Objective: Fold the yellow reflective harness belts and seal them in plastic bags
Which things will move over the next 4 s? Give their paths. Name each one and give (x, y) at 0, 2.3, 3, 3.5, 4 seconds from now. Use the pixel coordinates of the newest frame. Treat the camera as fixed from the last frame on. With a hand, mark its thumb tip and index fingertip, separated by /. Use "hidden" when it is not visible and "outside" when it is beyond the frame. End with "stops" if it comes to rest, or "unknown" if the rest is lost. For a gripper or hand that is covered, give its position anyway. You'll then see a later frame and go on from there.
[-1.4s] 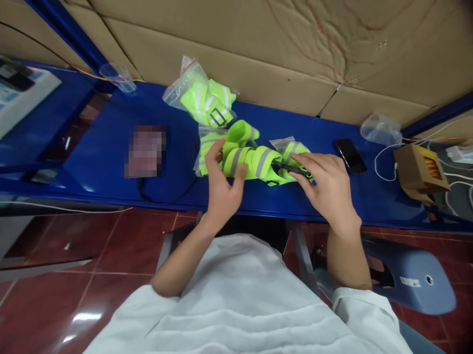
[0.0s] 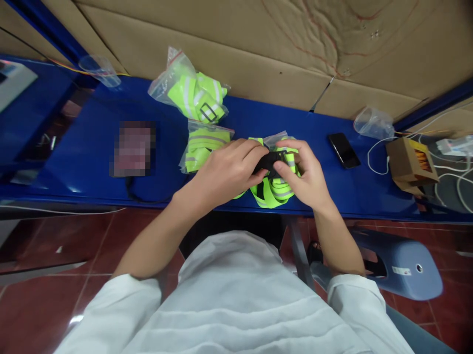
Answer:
yellow reflective harness belt with black buckle: (272, 179) (266, 168) (260, 187) (253, 189) (265, 160)
left hand: (261, 166)/(265, 154) outside (268, 138)/(283, 119) (269, 140)/(284, 126) (278, 138)/(266, 104)
right hand: (274, 166)/(275, 148) (419, 98)/(435, 49) (307, 131)/(288, 95) (270, 153)/(272, 107) (270, 128)/(287, 75)

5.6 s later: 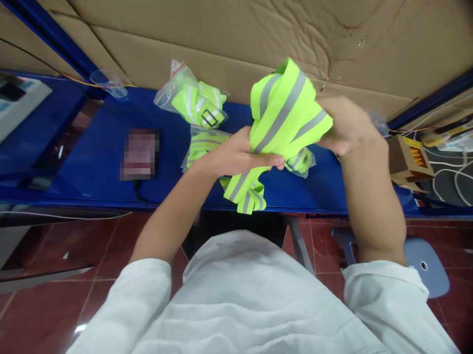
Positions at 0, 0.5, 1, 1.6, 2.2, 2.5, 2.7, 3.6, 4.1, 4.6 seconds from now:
yellow reflective harness belt with black buckle: (277, 128) (272, 136) (265, 147) (266, 131) (258, 148) (257, 145) (274, 123) (267, 142) (286, 133) (282, 142)
left hand: (295, 165)/(282, 165) (289, 162)/(278, 163) (283, 166)/(274, 170) (276, 165)/(275, 154) (274, 169)/(271, 155) (275, 167)/(273, 150) (275, 176)/(271, 161) (277, 172)/(267, 126) (269, 171)/(264, 163) (254, 141)/(252, 139)
right hand: (289, 105)/(279, 113) (278, 120)/(276, 116) (272, 123)/(273, 114) (269, 120)/(270, 115) (265, 133)/(259, 118) (258, 138)/(254, 116) (278, 111)/(279, 95) (272, 145)/(265, 151) (293, 121)/(291, 112) (291, 129)/(275, 142)

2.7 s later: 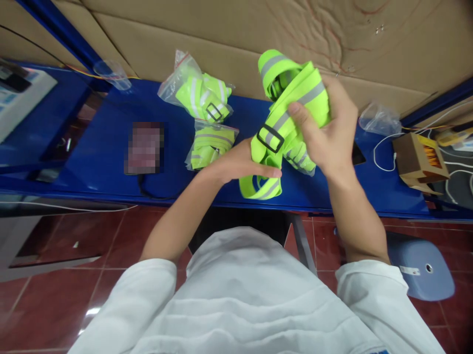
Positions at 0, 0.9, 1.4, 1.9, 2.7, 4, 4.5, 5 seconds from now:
yellow reflective harness belt with black buckle: (285, 118) (275, 138) (295, 129) (290, 139) (292, 133) (293, 141) (276, 133) (265, 133)
empty clear plastic bag: (380, 120) (380, 120) (380, 120) (380, 120) (380, 120) (302, 93) (304, 95) (286, 93)
left hand: (283, 174)/(278, 158) (284, 169)/(275, 122) (276, 168)/(271, 160) (261, 137)/(259, 135) (300, 157)/(284, 132) (295, 139)/(289, 128) (285, 132)/(272, 127) (269, 133)/(255, 129)
right hand: (290, 105)/(292, 87) (281, 142)/(272, 147) (304, 116)/(302, 107) (301, 124)/(283, 139) (298, 134)/(294, 132) (310, 115)/(307, 110) (293, 139)/(286, 128) (286, 144)/(286, 133)

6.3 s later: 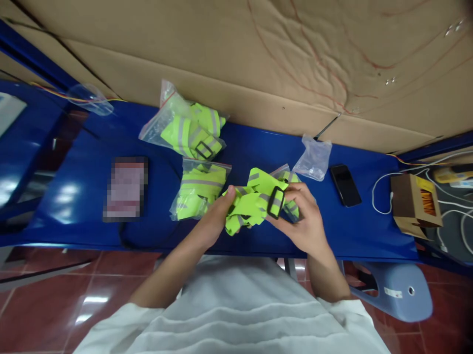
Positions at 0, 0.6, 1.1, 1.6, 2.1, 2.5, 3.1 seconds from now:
yellow reflective harness belt with black buckle: (255, 200) (274, 186) (247, 190) (250, 185) (225, 172) (250, 175) (262, 170)
left hand: (235, 183)/(255, 194) (257, 204)/(247, 179) (191, 182)/(191, 155) (227, 178)/(230, 158) (211, 176)/(171, 144) (233, 199)/(232, 187) (259, 220)/(261, 209)
right hand: (269, 213)/(281, 207) (290, 196)/(287, 190) (359, 170)/(364, 166) (254, 209)/(254, 179) (270, 179)/(267, 193) (289, 178)/(285, 185) (256, 232)/(260, 195)

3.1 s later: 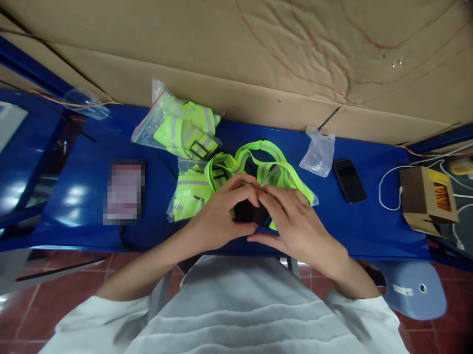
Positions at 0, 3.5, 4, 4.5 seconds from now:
yellow reflective harness belt with black buckle: (255, 169) hidden hidden (246, 258)

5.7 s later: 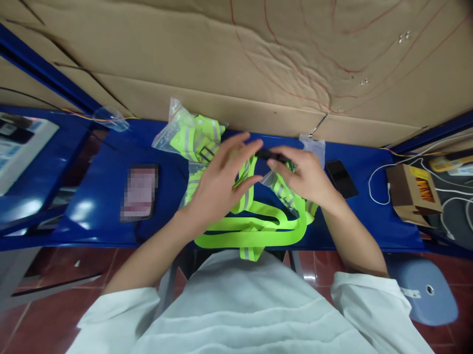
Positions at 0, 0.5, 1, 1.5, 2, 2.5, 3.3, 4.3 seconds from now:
yellow reflective harness belt with black buckle: (251, 211) (260, 201) (258, 185) (271, 181) (257, 173) (255, 179) (250, 185) (257, 182)
left hand: (259, 177)/(259, 143) (290, 187)/(278, 116) (248, 142)/(262, 119) (265, 147)/(262, 112) (255, 148)/(249, 92) (271, 157)/(259, 102) (264, 177)/(266, 77) (270, 154)/(269, 150)
right hand: (267, 163)/(264, 160) (266, 151)/(250, 115) (278, 149)/(274, 86) (289, 113)/(290, 92) (287, 144)/(292, 105) (289, 134)/(283, 69) (320, 173)/(263, 122) (307, 125)/(305, 155)

